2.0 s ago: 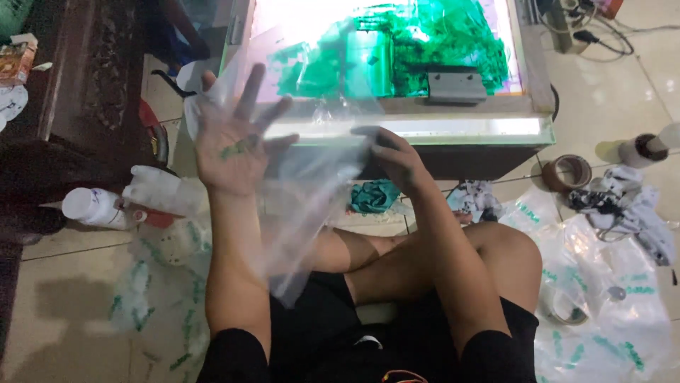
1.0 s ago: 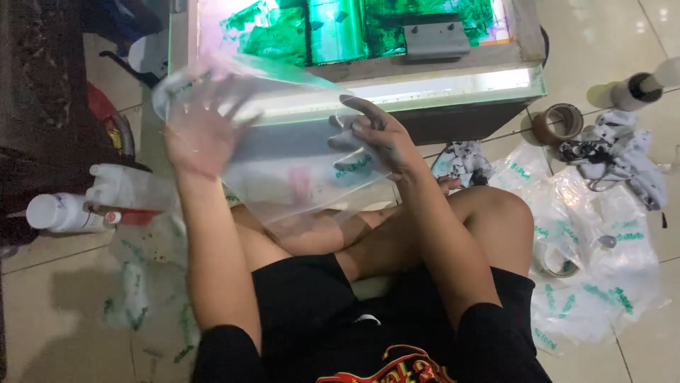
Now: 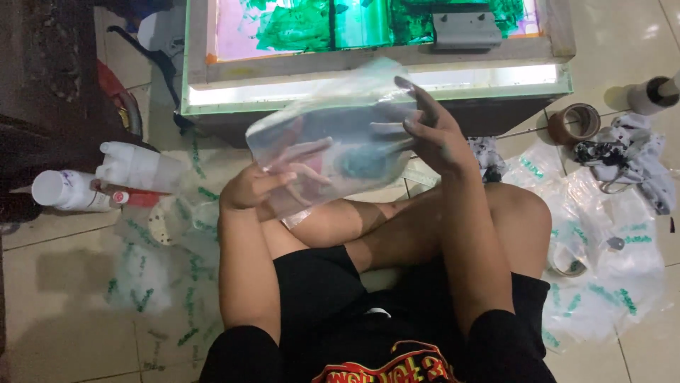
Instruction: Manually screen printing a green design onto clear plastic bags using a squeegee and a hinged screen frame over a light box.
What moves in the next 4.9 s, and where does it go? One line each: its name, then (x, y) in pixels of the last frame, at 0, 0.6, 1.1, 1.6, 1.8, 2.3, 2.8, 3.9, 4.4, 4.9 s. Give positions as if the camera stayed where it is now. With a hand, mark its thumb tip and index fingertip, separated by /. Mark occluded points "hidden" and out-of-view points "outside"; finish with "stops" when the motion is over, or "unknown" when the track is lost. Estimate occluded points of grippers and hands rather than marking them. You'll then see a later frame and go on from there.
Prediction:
large clear plastic bag with green print: (331, 138) (352, 128) (357, 124) (383, 117) (428, 123) (401, 111) (338, 162) (209, 119) (223, 107) (238, 112)
left hand: (294, 173)/(305, 134) (307, 143)/(270, 89) (311, 146)/(264, 86) (300, 137)/(282, 88) (324, 160)/(326, 130) (259, 117)/(252, 100) (255, 102)/(251, 84) unknown
right hand: (405, 122)/(400, 80) (434, 123)/(450, 65) (444, 109)/(458, 63) (443, 108)/(456, 60) (486, 83)/(514, 41) (553, 100)/(520, 73) (447, 137)/(430, 132) (356, 140)/(355, 120) (367, 132)/(363, 115) (392, 127)/(394, 101)

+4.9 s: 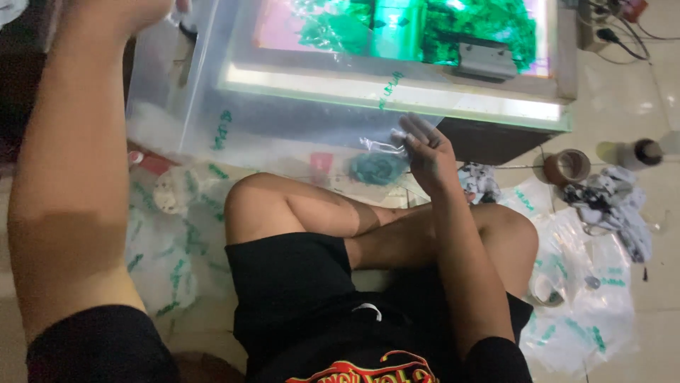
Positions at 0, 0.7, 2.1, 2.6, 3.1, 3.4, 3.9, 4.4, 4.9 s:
large clear plastic bag with green print: (282, 90) (518, 155) (614, 206) (622, 189) (646, 192) (576, 178) (582, 176) stops
left hand: outside (409, 156)/(405, 114) unknown
right hand: (406, 138)/(411, 116) (640, 160)/(638, 134) (626, 233)/(664, 230) (650, 198)/(675, 197) (676, 197)/outside (559, 190)/(574, 192) (592, 217)/(593, 219) (561, 279)/(568, 275) (570, 256)/(580, 253)

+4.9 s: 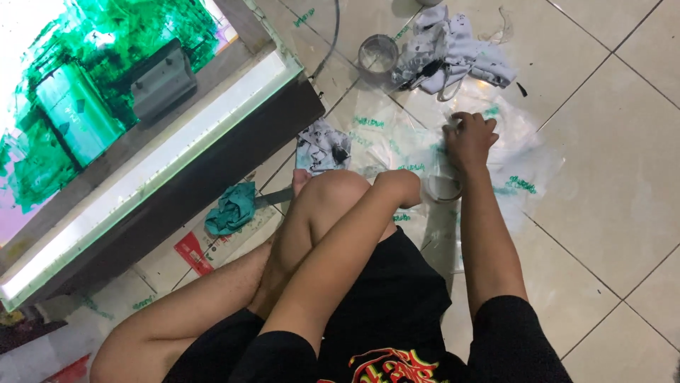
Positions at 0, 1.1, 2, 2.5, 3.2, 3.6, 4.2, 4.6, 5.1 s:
small plastic bag with green print: hidden hidden hidden hidden hidden hidden hidden (453, 129) (440, 141)
small plastic bag with green print: hidden hidden hidden (446, 109) (416, 107) (375, 115) (365, 116) stops
left hand: (417, 197)/(406, 198) (442, 176)/(436, 162) (388, 172)/(388, 173) (424, 143)/(402, 105) (396, 115)/(384, 97) (367, 114)/(346, 89) (414, 129)/(406, 112) (427, 140)/(437, 112) (423, 131)/(433, 125)
right hand: (449, 129)/(454, 117) (464, 147)/(476, 136) (429, 117)/(434, 124) (481, 114)/(476, 119) (478, 118)/(490, 115) (415, 143)/(423, 132) (470, 133)/(478, 129) (460, 132)/(457, 122) (480, 126)/(474, 114)

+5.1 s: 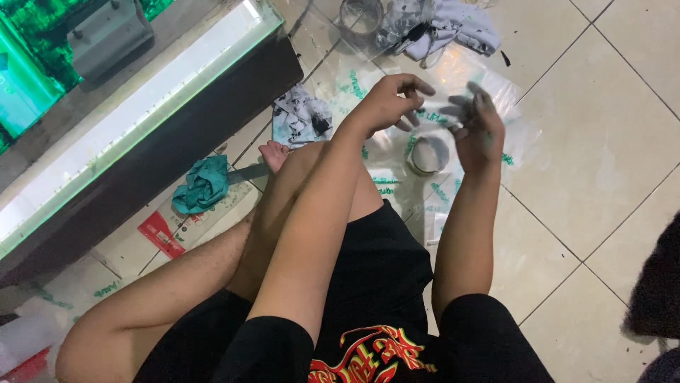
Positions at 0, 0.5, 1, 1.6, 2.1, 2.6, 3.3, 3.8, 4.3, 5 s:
small plastic bag with green print: hidden hidden hidden hidden hidden (507, 155) (527, 149) (442, 122) (396, 96) (391, 99)
small plastic bag with green print: (436, 112) (391, 96) hidden hidden hidden hidden hidden hidden hidden hidden
left hand: (420, 100)/(430, 94) (372, 83)/(381, 70) (368, 116)/(359, 97) (433, 131)/(416, 84) (432, 113)/(443, 117) (392, 96)/(403, 78) (399, 118)/(398, 97) (433, 133)/(424, 127) (389, 133)/(378, 103) (448, 163)/(449, 143)
right hand: (478, 96)/(469, 83) (410, 132)/(410, 119) (503, 101)/(509, 98) (489, 122)/(496, 113) (480, 98)/(483, 88) (532, 138)/(551, 136) (545, 156)/(557, 157) (464, 134)/(469, 122) (494, 203)/(501, 199) (447, 193)/(460, 171)

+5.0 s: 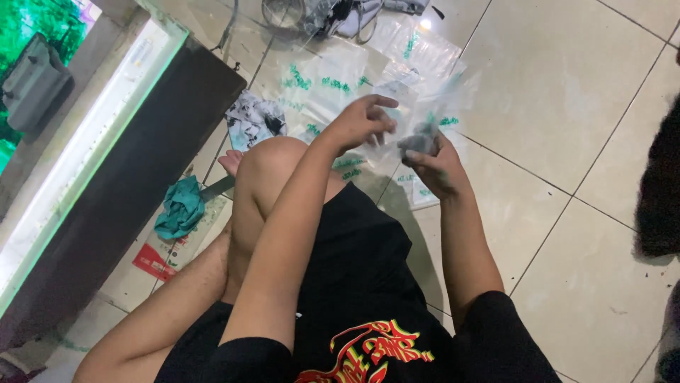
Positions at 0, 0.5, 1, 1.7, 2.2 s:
small clear plastic bag: hidden hidden (348, 134) (94, 248) (60, 252)
left hand: (395, 125)/(395, 106) (382, 102)/(381, 83) (334, 135)/(338, 134) (90, 250)/(94, 242) (36, 272)/(38, 264)
right hand: (406, 156)/(415, 131) (462, 117)/(478, 108) (386, 150)/(424, 95) (62, 244)/(79, 233) (49, 223)/(46, 207)

